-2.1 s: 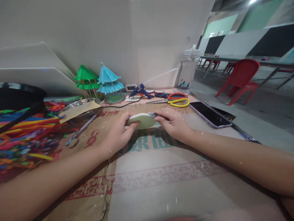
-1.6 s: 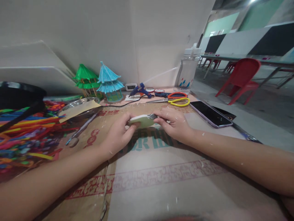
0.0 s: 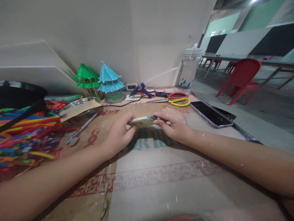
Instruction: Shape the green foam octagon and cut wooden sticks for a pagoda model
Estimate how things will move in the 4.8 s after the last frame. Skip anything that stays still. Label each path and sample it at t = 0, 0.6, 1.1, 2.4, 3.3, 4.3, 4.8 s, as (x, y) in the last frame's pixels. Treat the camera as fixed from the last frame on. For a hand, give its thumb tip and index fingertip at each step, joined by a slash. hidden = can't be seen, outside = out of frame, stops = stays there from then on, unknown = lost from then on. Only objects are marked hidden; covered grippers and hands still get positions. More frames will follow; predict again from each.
right hand: (153, 121)/(150, 118) (155, 119)/(153, 115) (154, 120)/(154, 118) stops

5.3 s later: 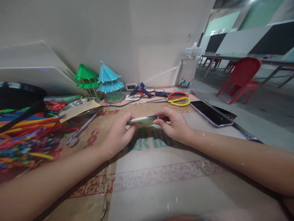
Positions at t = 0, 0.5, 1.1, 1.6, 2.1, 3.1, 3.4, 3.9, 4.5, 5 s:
green foam octagon: (142, 122) (142, 121) (142, 122) (142, 120) (142, 120) (131, 110) (130, 110) (135, 112) (142, 123) (143, 120)
small pink craft knife: (155, 117) (155, 117) (156, 119) (156, 119) (155, 118) (163, 102) (140, 174) (156, 112) (160, 122) (160, 107)
left hand: (136, 124)/(138, 124) (136, 124)/(138, 124) (136, 124)/(139, 123) (136, 123)/(138, 123) (136, 123)/(138, 122) (129, 108)/(128, 107) (128, 108)/(128, 106) (133, 112)/(130, 109) (137, 125)/(141, 123) (136, 122)/(135, 121)
right hand: (154, 120)/(155, 119) (154, 119)/(155, 119) (153, 122)/(154, 120) (154, 120)/(155, 121) (153, 122)/(154, 119) (160, 105)/(162, 109) (142, 171)/(141, 179) (151, 116)/(151, 122) (147, 123)/(148, 123) (161, 107)/(155, 109)

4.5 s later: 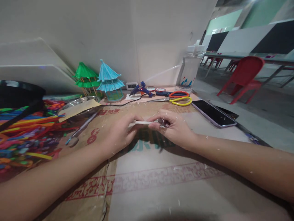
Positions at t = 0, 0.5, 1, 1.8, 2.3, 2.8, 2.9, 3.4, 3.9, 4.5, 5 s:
small pink craft knife: (161, 122) (160, 104) (159, 104) (152, 116) (151, 119) (152, 117) (152, 118) (148, 123) (149, 120) (148, 124) (145, 126)
right hand: (148, 123)/(149, 124) (163, 106)/(156, 109) (161, 105)/(156, 109) (156, 119)/(152, 117) (155, 122)/(150, 119) (156, 119)/(151, 118) (155, 120)/(150, 119) (154, 125)/(149, 121) (154, 122)/(150, 120) (153, 126)/(149, 121) (153, 128)/(146, 123)

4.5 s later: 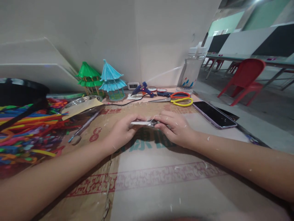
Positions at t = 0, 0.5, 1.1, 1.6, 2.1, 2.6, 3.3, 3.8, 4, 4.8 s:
green foam octagon: (142, 123) (143, 124) (143, 124) (144, 120) (143, 116) (141, 114) (157, 114) (164, 93) (171, 81) (163, 127)
small pink craft knife: (154, 122) (153, 124) (153, 122) (163, 115) (162, 103) (168, 108) stops
yellow sandpaper sheet: (82, 107) (82, 107) (82, 107) (82, 107) (82, 107) (82, 107) (82, 107) (83, 99) (122, 107) (166, 123)
left hand: (138, 125)/(146, 122) (136, 127)/(146, 122) (142, 126)/(147, 124) (147, 120)/(147, 113) (141, 116)/(139, 109) (136, 113)/(138, 108) (128, 106)/(133, 105) (73, 102)/(80, 98) (105, 116)/(115, 106) (150, 146)/(148, 144)
right hand: (155, 125)/(151, 121) (155, 128)/(148, 122) (156, 124)/(150, 121) (156, 116)/(156, 118) (161, 105)/(158, 105) (166, 105)/(163, 98) (158, 115)/(156, 110) (167, 93)/(166, 99) (171, 87)/(173, 84) (165, 137)/(157, 125)

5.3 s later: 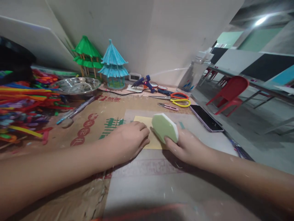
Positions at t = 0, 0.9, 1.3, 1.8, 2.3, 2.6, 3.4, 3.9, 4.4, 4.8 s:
green foam octagon: (165, 129) (171, 100) (169, 100) (195, 58) (209, 91) (207, 94) (170, 95) (168, 108) (167, 111) (162, 116)
yellow sandpaper sheet: (151, 133) (151, 133) (151, 133) (151, 133) (151, 133) (151, 133) (158, 117) (158, 129) (152, 129) (152, 129)
left hand: (148, 140)/(145, 138) (141, 144)/(139, 123) outside (259, 195)/(254, 189) (207, 165)/(204, 143) (213, 183)/(205, 155) (150, 148)/(150, 128) (149, 138)/(153, 132) (149, 140)/(151, 133) (149, 140)/(150, 134)
right hand: (163, 137)/(157, 132) (167, 105)/(169, 108) (165, 103)/(162, 104) (186, 64)/(188, 67) (204, 95)/(203, 96) (203, 99)/(201, 98) (167, 101)/(168, 103) (171, 110)/(171, 114) (166, 116)/(167, 115) (163, 125)/(161, 123)

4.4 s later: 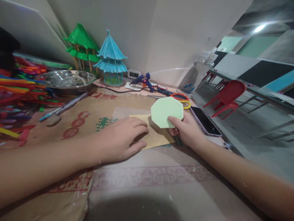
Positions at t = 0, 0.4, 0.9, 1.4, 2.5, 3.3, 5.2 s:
green foam octagon: (167, 112) (162, 117) (161, 120) (157, 105) (160, 109) (166, 125) (162, 112)
left hand: (146, 143)/(148, 135) (146, 143)/(147, 136) (146, 142)/(146, 136) (145, 141)/(148, 134) (150, 127)/(149, 131) (145, 137)/(145, 134) unknown
right hand: (166, 118)/(167, 116) (162, 127)/(160, 125) (160, 130)/(159, 131) (154, 112)/(157, 113) (158, 119)/(157, 124) (160, 130)/(157, 125) (145, 74)/(141, 81)

